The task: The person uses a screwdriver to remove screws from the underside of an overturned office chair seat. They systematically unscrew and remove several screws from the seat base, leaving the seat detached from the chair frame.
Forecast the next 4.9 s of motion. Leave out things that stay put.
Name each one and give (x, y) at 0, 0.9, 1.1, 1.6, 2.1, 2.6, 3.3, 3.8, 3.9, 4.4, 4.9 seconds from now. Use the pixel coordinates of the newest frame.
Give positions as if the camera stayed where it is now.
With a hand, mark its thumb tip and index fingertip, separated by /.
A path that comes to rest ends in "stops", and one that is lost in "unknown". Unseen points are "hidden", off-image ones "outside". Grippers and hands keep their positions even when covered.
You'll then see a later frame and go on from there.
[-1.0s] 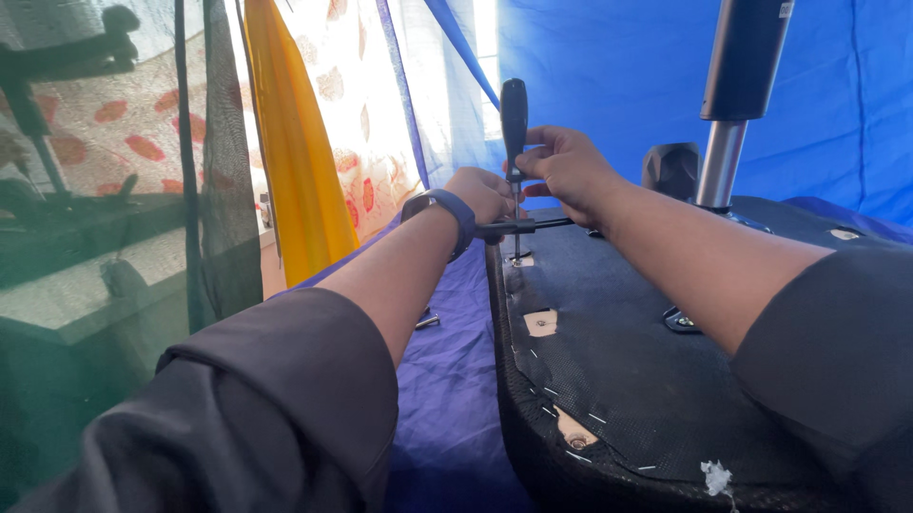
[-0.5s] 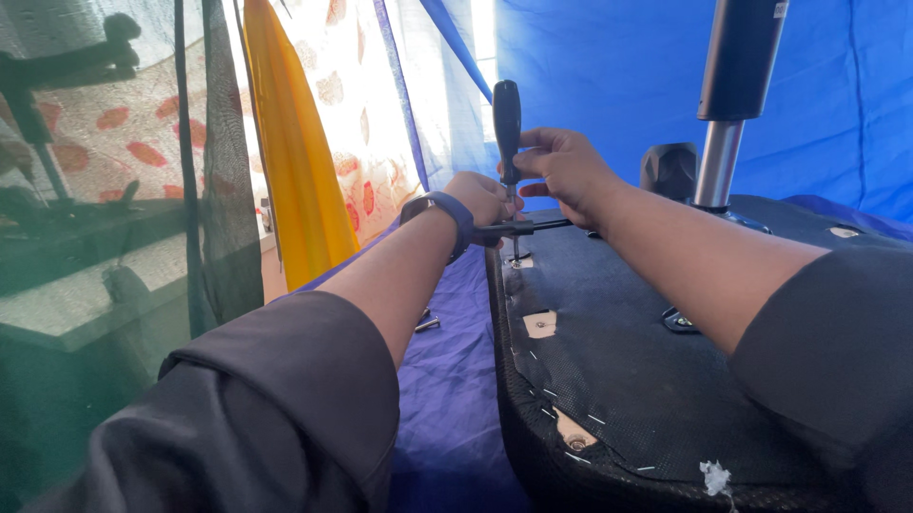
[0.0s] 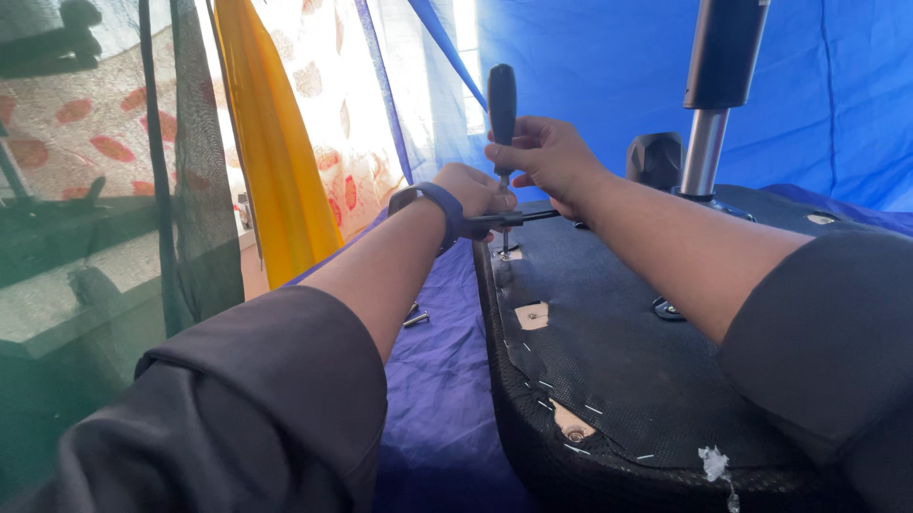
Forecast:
left hand: (515, 196)/(510, 208) (510, 194)/(508, 203) (513, 191)/(512, 201) (513, 191)/(516, 201) (515, 198)/(516, 203) (506, 227)/(517, 216) (501, 210)/(506, 211) stops

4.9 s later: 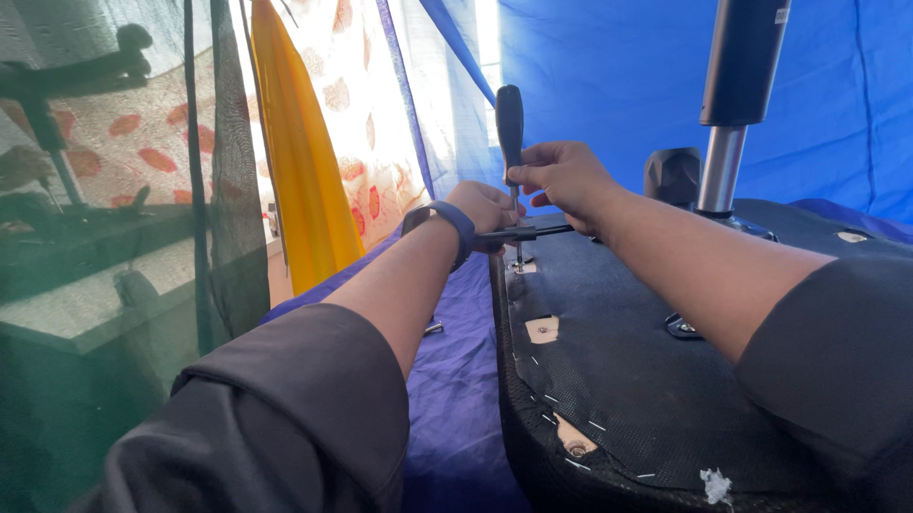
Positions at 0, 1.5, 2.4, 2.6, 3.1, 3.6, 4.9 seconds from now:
left hand: (514, 213)/(523, 214) (513, 208)/(520, 210) (530, 200)/(529, 213) (537, 212)/(531, 227) (527, 193)/(529, 203) (526, 200)/(527, 189) (524, 198)/(527, 203)
right hand: (512, 172)/(511, 169) (514, 167)/(506, 158) (516, 161)/(510, 156) (515, 160)/(511, 156) (516, 160)/(511, 157) (512, 162)/(520, 146) (517, 158)/(514, 145)

